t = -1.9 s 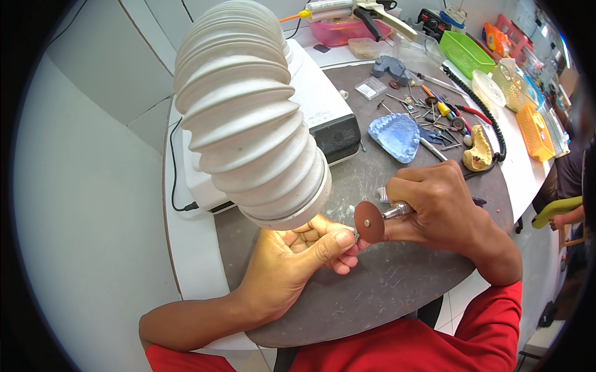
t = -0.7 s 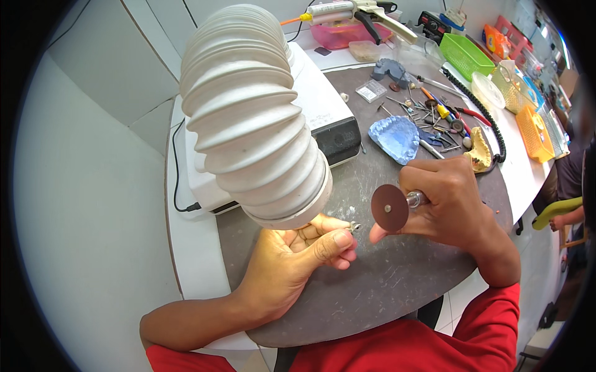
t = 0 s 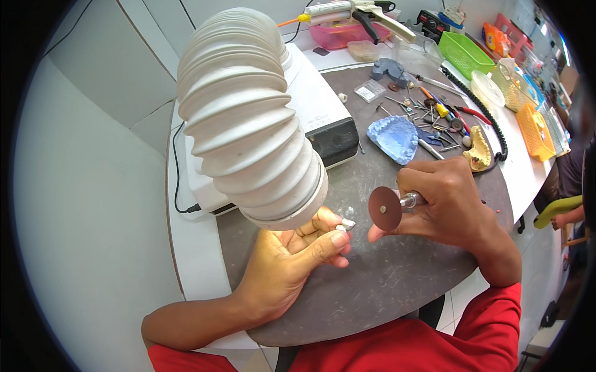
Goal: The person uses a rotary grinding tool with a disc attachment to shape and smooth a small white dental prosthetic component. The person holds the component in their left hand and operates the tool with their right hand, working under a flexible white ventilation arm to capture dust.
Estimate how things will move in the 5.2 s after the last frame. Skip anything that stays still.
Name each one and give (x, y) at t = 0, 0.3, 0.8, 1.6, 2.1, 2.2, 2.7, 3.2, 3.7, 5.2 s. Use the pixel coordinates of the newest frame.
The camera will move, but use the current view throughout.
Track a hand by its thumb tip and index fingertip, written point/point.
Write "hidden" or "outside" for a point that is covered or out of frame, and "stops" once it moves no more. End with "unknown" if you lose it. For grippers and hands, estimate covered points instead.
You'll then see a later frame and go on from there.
rotary grinding tool with brown disc: (408, 201) (397, 210) (396, 216) (397, 215) (395, 217) (395, 217) (395, 216) (393, 219) (397, 215) (398, 216)
small white-grey dental prosthetic piece: (346, 225) (352, 230) stops
left hand: (341, 235)/(335, 222) (345, 237)/(340, 228) (348, 238)/(344, 231) (348, 241)/(343, 231) (347, 242)/(344, 232) (347, 243)/(345, 233) (347, 243)/(345, 233) (348, 245)/(345, 232) (347, 245)/(341, 233) (348, 239)/(345, 229)
right hand: (374, 232)/(420, 202) (365, 241)/(414, 209) stops

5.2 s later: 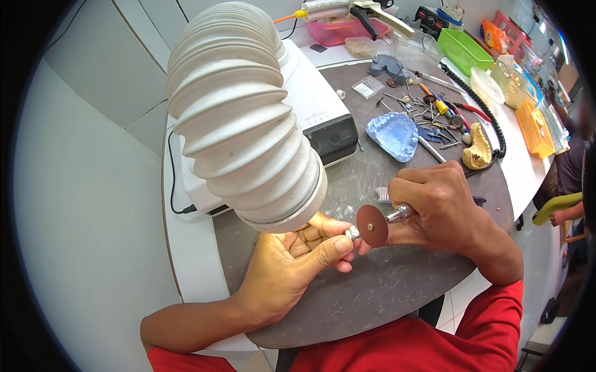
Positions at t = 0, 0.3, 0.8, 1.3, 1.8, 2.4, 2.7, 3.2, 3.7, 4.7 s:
rotary grinding tool with brown disc: (398, 215) (397, 215) (394, 215) (396, 213) (396, 214) (397, 214) (398, 212) (394, 217) (428, 193) (421, 193)
left hand: (348, 239)/(345, 228) (348, 240)/(345, 229) (347, 241)/(344, 230) (348, 241)/(343, 230) (346, 241)/(344, 230) (346, 241)/(343, 229) (348, 241)/(343, 231) (348, 242)/(343, 232) (344, 250)/(338, 239) (338, 241)/(332, 226)
right hand: (364, 244)/(414, 211) (364, 244)/(414, 212) (364, 242)/(413, 211) (364, 243)/(412, 210) (364, 242)/(413, 211) (363, 243)/(412, 212) (364, 242)/(413, 211) (363, 244)/(411, 211) (383, 224)/(427, 196) (384, 224)/(425, 197)

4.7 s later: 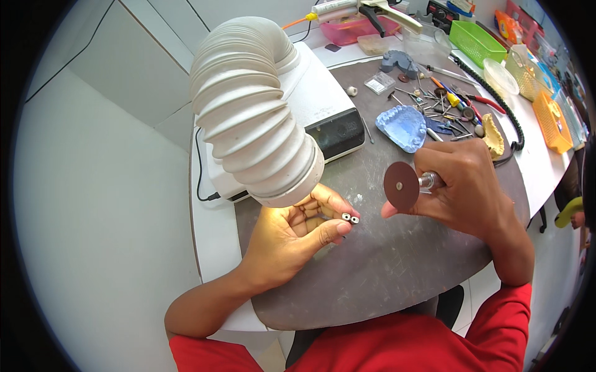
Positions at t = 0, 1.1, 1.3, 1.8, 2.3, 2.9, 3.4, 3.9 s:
rotary grinding tool with brown disc: (426, 181) (419, 207) (419, 208) (413, 209) (407, 210) (406, 209) (407, 204) (405, 203)
small white-grey dental prosthetic piece: (350, 219) (364, 233) (362, 228) (362, 227) (359, 226) stops
left hand: (345, 225)/(340, 211) (355, 247)/(361, 219) (353, 241)/(359, 219) (347, 226)/(351, 218) (346, 224)/(350, 220) (348, 221)/(350, 221) (347, 225)/(348, 218) (348, 225)/(346, 212)
right hand: (390, 211)/(430, 185) (386, 224)/(424, 200) (385, 225)/(425, 201) unknown

